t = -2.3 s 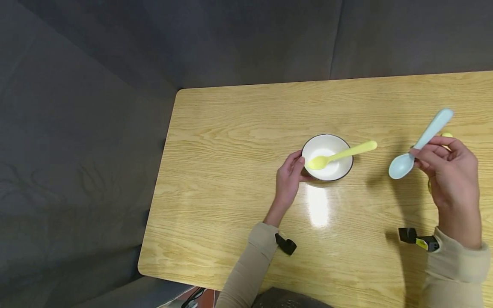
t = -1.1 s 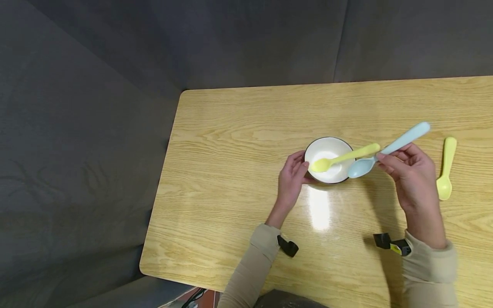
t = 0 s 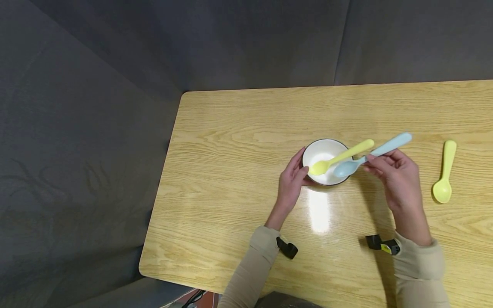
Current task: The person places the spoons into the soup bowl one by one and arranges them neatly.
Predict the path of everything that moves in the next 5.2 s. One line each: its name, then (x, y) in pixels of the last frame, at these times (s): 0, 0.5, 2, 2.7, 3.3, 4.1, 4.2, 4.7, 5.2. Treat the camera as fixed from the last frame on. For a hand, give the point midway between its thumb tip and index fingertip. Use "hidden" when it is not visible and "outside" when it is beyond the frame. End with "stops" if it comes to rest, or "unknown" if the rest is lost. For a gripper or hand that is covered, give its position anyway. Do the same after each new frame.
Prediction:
light blue plastic spoon: (373, 155) (365, 157) (342, 157) stops
yellow plastic spoon: (446, 172) (446, 172) (446, 172) (446, 172) (446, 172) (445, 172) (444, 172) (442, 171) (428, 171)
right hand: (365, 155) (356, 157) (357, 149) (415, 147) (434, 151) (443, 158) (442, 160) (433, 166) (420, 170)

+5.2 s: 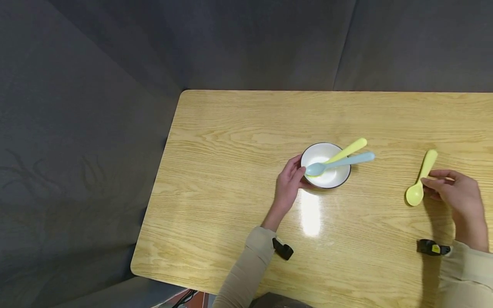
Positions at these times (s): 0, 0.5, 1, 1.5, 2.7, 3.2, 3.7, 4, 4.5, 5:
yellow plastic spoon: (422, 177) (421, 180) (421, 182) (425, 184) (405, 176) (421, 176) (442, 174) (430, 174) (419, 181) (415, 185)
right hand: (414, 175) (410, 175) (408, 179) (407, 180) (405, 168) (407, 168) (404, 163) (399, 163) (395, 163) (393, 163)

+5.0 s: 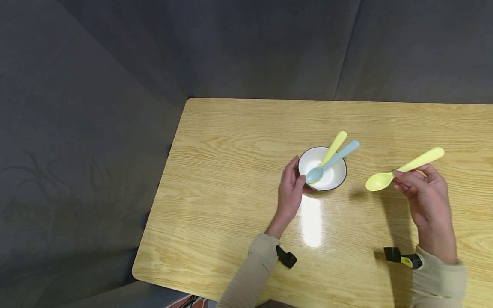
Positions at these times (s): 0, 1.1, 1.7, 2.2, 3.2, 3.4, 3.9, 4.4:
yellow plastic spoon: (404, 169) (384, 164) (365, 168) (360, 169) (362, 168) (361, 167) (355, 166) (340, 166)
right hand: (393, 169) (377, 162) (359, 166) (353, 167) (356, 167) (355, 166) (350, 164) (354, 169)

